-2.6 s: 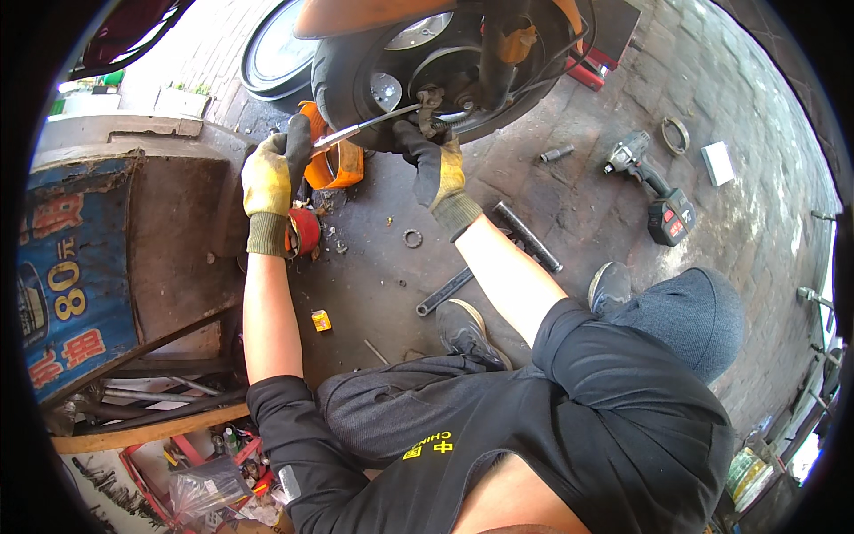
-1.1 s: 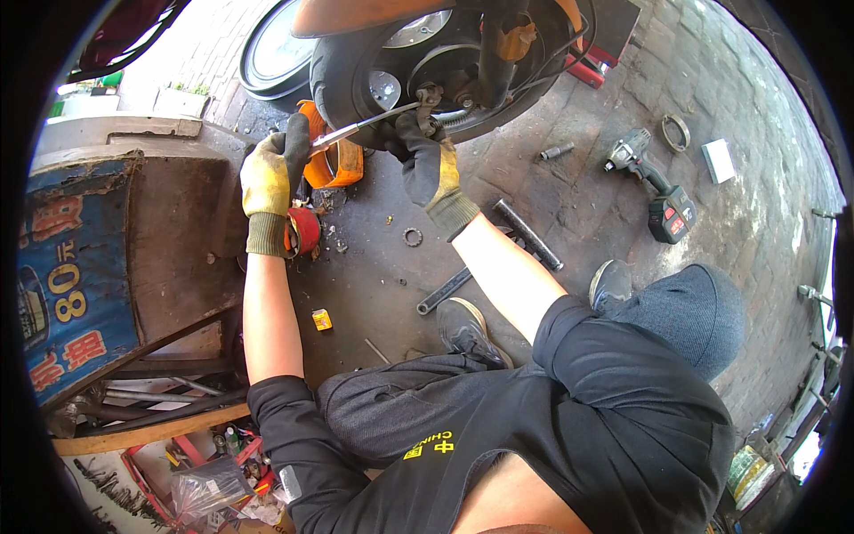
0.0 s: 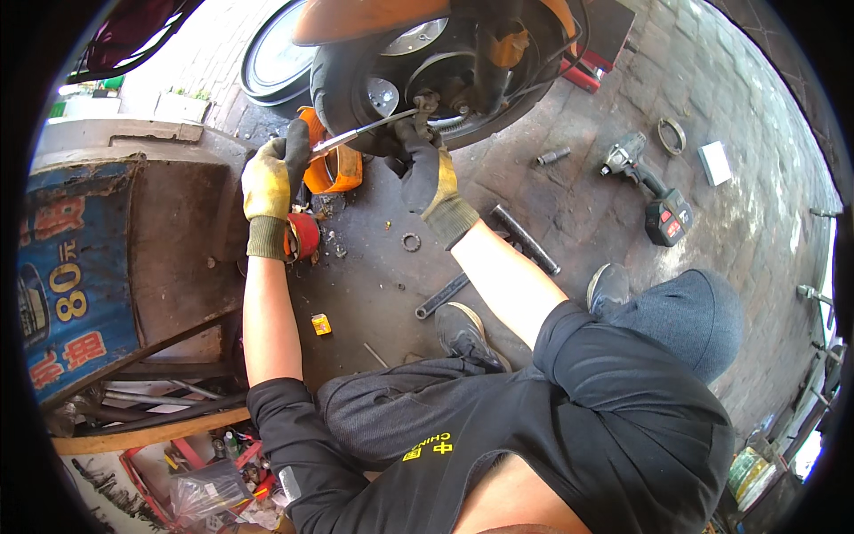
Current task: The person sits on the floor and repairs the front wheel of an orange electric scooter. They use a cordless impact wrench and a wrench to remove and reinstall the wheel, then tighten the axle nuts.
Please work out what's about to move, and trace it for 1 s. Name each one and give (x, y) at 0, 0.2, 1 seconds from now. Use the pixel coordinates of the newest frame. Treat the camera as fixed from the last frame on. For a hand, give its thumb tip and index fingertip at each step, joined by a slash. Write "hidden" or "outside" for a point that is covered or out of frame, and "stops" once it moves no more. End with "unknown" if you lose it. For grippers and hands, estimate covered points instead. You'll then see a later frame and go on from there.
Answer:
right hand: (405, 125)/(400, 122) (398, 125)/(389, 130) (394, 130)/(374, 147)

